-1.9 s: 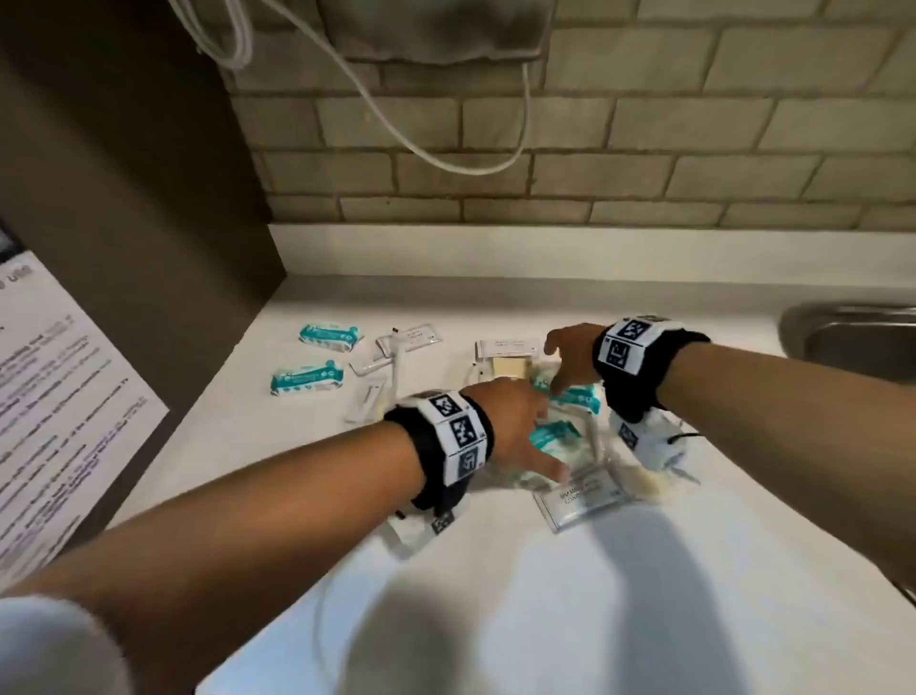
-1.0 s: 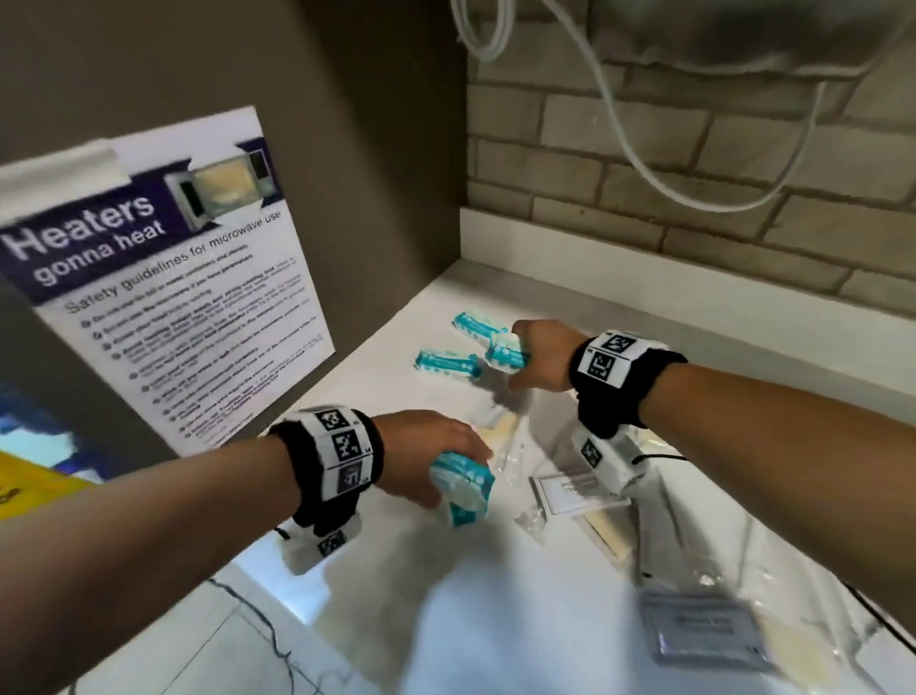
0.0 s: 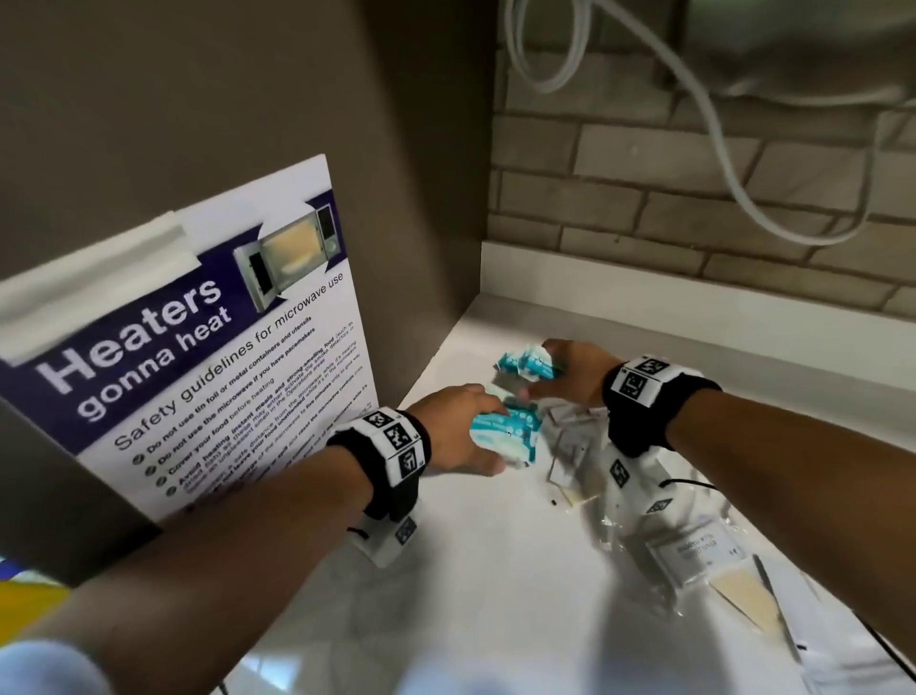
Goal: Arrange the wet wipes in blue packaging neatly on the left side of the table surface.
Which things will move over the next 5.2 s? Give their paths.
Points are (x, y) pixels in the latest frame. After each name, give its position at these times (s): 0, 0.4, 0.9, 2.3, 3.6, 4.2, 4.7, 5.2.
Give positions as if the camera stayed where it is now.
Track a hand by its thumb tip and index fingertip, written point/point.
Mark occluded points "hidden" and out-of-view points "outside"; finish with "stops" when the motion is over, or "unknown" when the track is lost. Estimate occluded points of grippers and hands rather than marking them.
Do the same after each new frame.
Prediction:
blue wet wipe packet: (527, 373) (527, 373) (544, 378) (521, 393) (502, 379) stops
blue wet wipe packet: (514, 418) (514, 418) (514, 418) (512, 412) (478, 399) stops
blue wet wipe packet: (527, 364) (539, 340) (574, 333) (505, 362) (517, 361) stops
blue wet wipe packet: (504, 434) (494, 470) (493, 474) (493, 474) (502, 475) (499, 470) (495, 470) (485, 461)
blue wet wipe packet: (521, 413) (510, 443) (510, 443) (510, 443) (510, 449) (502, 442) (500, 437) (490, 436)
left hand: (505, 470)/(507, 428) (478, 491)/(488, 448) (545, 396)/(537, 356) (518, 414)/(517, 379) (499, 458)/(502, 425) (492, 466)/(491, 427) (483, 475)/(493, 439) (462, 464)/(478, 447)
right hand: (514, 392)/(539, 365) (537, 365)/(554, 334) (577, 353)/(588, 321) (508, 375)/(500, 357) (504, 411)/(484, 402) (502, 422)/(495, 411) (502, 433)/(490, 418) (505, 440)/(485, 430)

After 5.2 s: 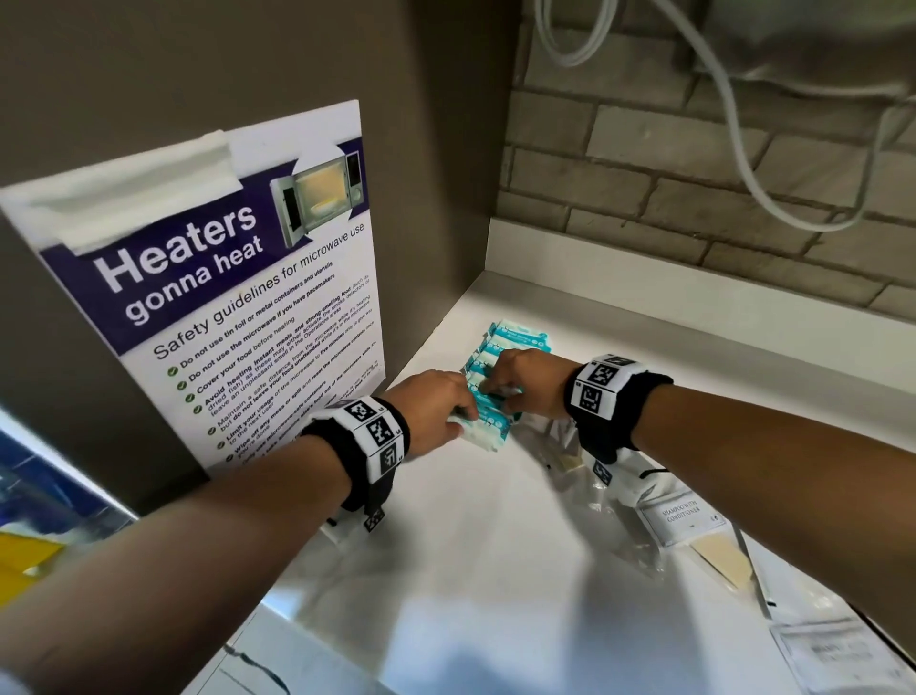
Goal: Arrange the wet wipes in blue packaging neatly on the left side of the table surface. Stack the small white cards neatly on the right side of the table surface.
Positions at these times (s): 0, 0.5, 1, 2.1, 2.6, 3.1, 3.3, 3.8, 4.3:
blue wet wipe packet: (484, 368) (483, 365) (502, 374) stops
blue wet wipe packet: (484, 426) (482, 425) hidden hidden hidden (466, 419) stops
white shampoo sachet: (681, 514) (681, 514) (681, 514) (681, 514) (681, 514) (681, 514) (703, 514) (794, 545) (855, 663)
white shampoo sachet: (837, 656) (837, 656) (837, 656) (837, 656) (837, 656) (837, 656) (837, 656) (837, 656) outside
white shampoo sachet: hidden hidden (730, 425) (730, 425) (730, 425) (730, 425) (717, 424) (699, 406) (861, 413)

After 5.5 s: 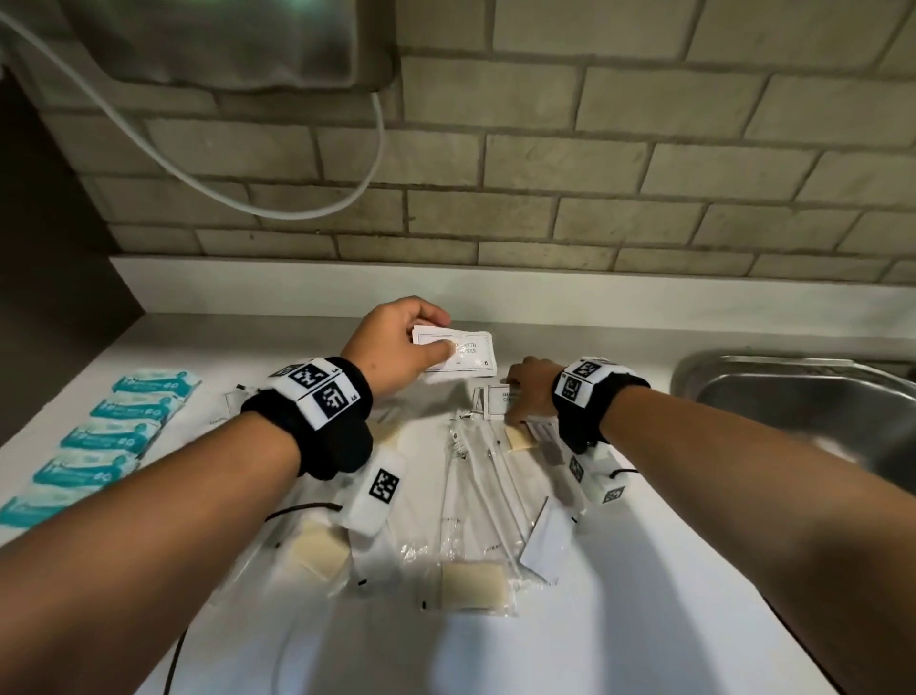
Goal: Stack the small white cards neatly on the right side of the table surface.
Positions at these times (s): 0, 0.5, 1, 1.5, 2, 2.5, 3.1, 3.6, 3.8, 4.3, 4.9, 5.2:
white shampoo sachet: (455, 351) (469, 387) (473, 400) (430, 403) (415, 393) (531, 402) (534, 416) stops
white toothpaste sachet: (547, 539) (547, 539) (547, 539) (512, 550) (439, 542) (435, 544) (431, 548) (431, 548) (431, 548) (431, 548) (432, 539) (432, 534)
wrapped soap bar: (474, 585) (474, 585) (474, 585) (474, 585) (341, 622) stops
clear-wrapped toothbrushes: (479, 487) (479, 487) (479, 487) (479, 487) (387, 519) (384, 525) (381, 533) stops
left hand: (451, 345)/(450, 320) (447, 359)/(470, 361) (470, 397)/(475, 386) (422, 394)/(425, 380) (404, 382)/(409, 370) (534, 390)/(539, 377) (520, 439)/(523, 409) (512, 429)/(529, 402) (509, 428)/(527, 402) (514, 427)/(527, 388) (425, 423)/(423, 388) (435, 453)/(421, 418)
right hand: (504, 425)/(512, 392) (499, 411)/(508, 372) (519, 472)/(549, 371) (466, 532)/(492, 470) (409, 503)/(418, 445) (546, 438)/(539, 388) (550, 442)/(544, 406) (547, 436)/(541, 405) (548, 434)/(545, 407) (550, 432)/(546, 405) (437, 567)/(414, 496) (447, 564)/(428, 503)

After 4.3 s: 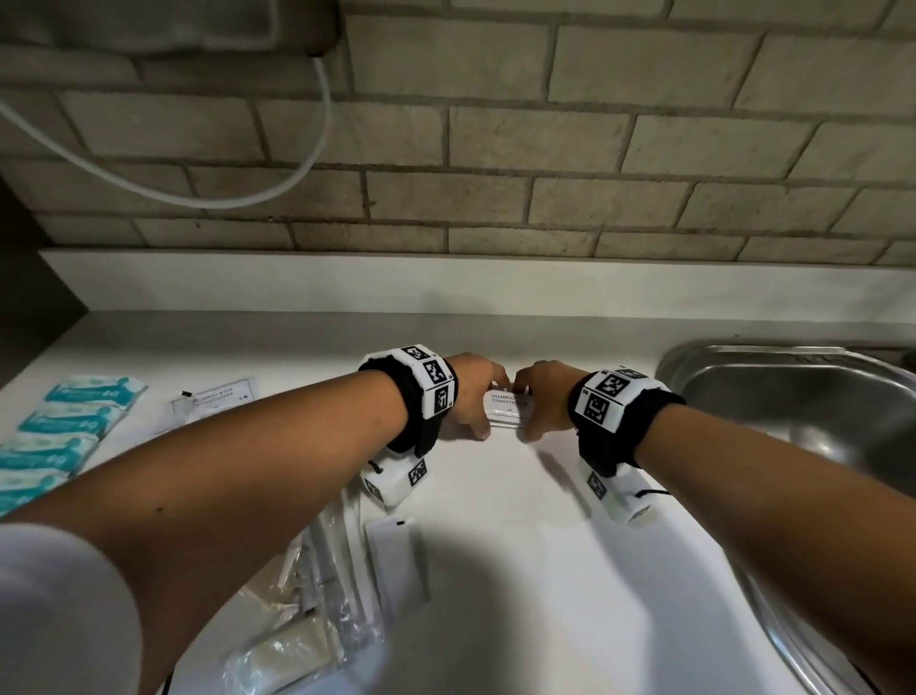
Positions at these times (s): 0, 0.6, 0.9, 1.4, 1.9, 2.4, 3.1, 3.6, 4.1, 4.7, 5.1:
white toothpaste sachet: (396, 565) (396, 555) (396, 550) (349, 356) (284, 405) (219, 460) (203, 455) (219, 409) (235, 402) (212, 396) (204, 416)
white toothpaste sachet: hidden hidden hidden hidden hidden (241, 471) (196, 507) hidden hidden hidden hidden
left hand: (485, 431)/(501, 386) (384, 432)/(385, 392) (397, 463)/(385, 424) (349, 354)/(360, 344) (285, 409)/(307, 409) (192, 444)/(215, 453) (148, 441)/(188, 447) (198, 438)/(215, 377) (210, 421)/(203, 391) (183, 397)/(186, 385) (165, 415)/(180, 405)
right hand: (524, 435)/(521, 404) (393, 594)/(373, 512) (404, 590)/(387, 520) (388, 430)/(401, 428) (321, 468)/(334, 432) (205, 524)/(233, 446) (217, 483)/(208, 426) (223, 429)/(219, 402) (342, 515)/(364, 483) (277, 620)/(284, 551) (274, 576)/(279, 551)

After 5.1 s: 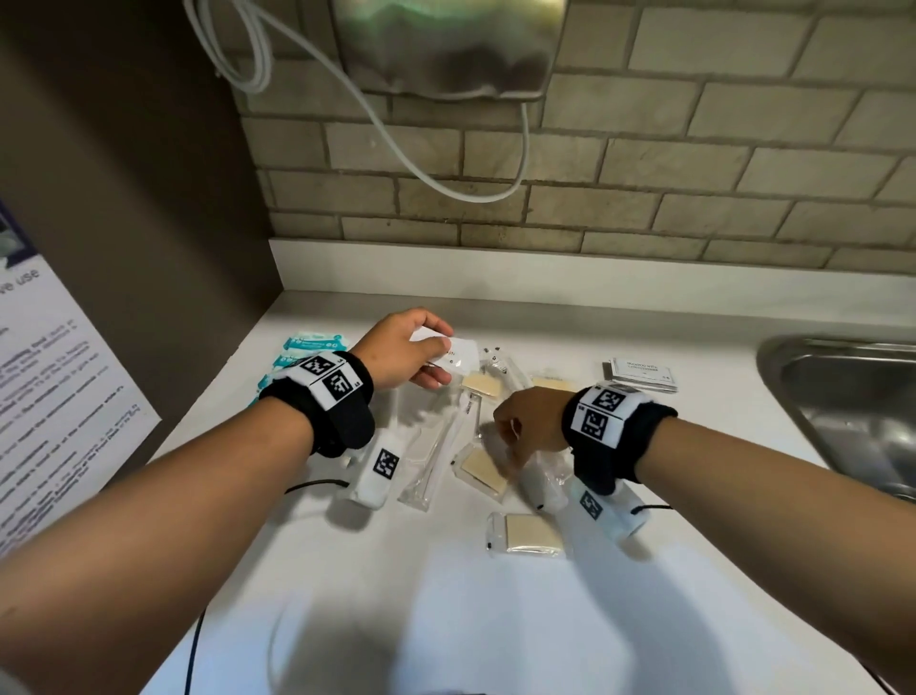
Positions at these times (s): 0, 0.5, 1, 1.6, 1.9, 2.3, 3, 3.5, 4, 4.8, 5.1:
white shampoo sachet: hidden hidden hidden hidden hidden (389, 354) (363, 378) (375, 356) hidden hidden hidden
white toothpaste sachet: (447, 351) (452, 363) (447, 363) (380, 321) (326, 315) (299, 315) (315, 306) (319, 336) (354, 337) (358, 352) (357, 355)
white toothpaste sachet: hidden (498, 353) (500, 369) (408, 332) hidden hidden hidden hidden hidden hidden hidden
white toothpaste sachet: hidden hidden hidden hidden (347, 415) (346, 432) (334, 377) (325, 331) hidden hidden hidden
left hand: (447, 340)/(452, 335) (439, 351)/(452, 342) (439, 351)/(451, 344) (386, 308)/(388, 305) (304, 313)/(322, 295) (280, 312)/(298, 297) (298, 302)/(314, 290) (317, 325)/(336, 320) (340, 323)/(349, 312) (360, 367)/(360, 339) (359, 371)/(357, 343)
right hand: (508, 465)/(509, 447) (482, 319)/(497, 333) (487, 345)/(459, 346) (399, 317)/(401, 287) (388, 367)/(376, 359) (352, 425)/(346, 418) (369, 392)/(354, 372) (347, 362)/(352, 337) (365, 386)/(371, 304) (353, 399)/(379, 359) (356, 397)/(370, 354)

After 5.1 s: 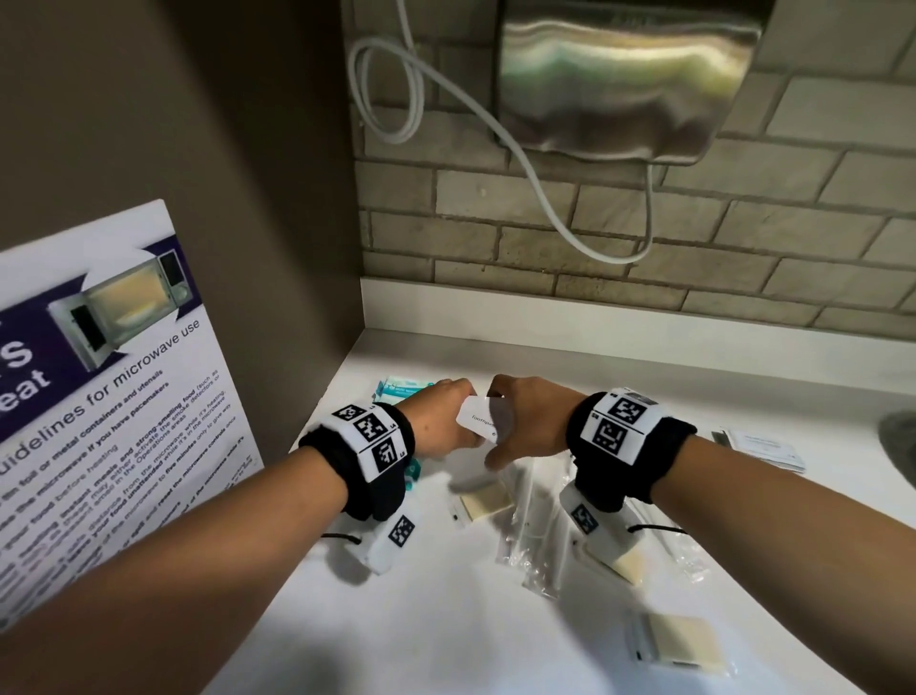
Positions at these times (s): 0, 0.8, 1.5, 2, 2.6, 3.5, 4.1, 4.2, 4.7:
white shampoo sachet: hidden (491, 415) (489, 414) (602, 359) (771, 440) (746, 442) (783, 440) stops
white toothpaste sachet: (481, 417) (475, 389) (464, 338) (503, 360) (752, 413) (745, 432) (772, 467) (791, 478) (789, 499)
left hand: (484, 434)/(476, 401) (461, 404)/(465, 389) (458, 360)/(462, 331) (501, 382)/(505, 353) (752, 437)/(743, 405) (750, 457)/(739, 426) (772, 490)/(759, 465) (784, 497)/(772, 482) (805, 529)/(774, 488)
right hand: (487, 466)/(493, 416) (503, 422)/(494, 374) (507, 417)/(499, 398) (608, 375)/(615, 355) (800, 454)/(772, 419) (776, 468)/(745, 433) (811, 453)/(778, 420) (826, 466)/(794, 446) (830, 527)/(807, 506)

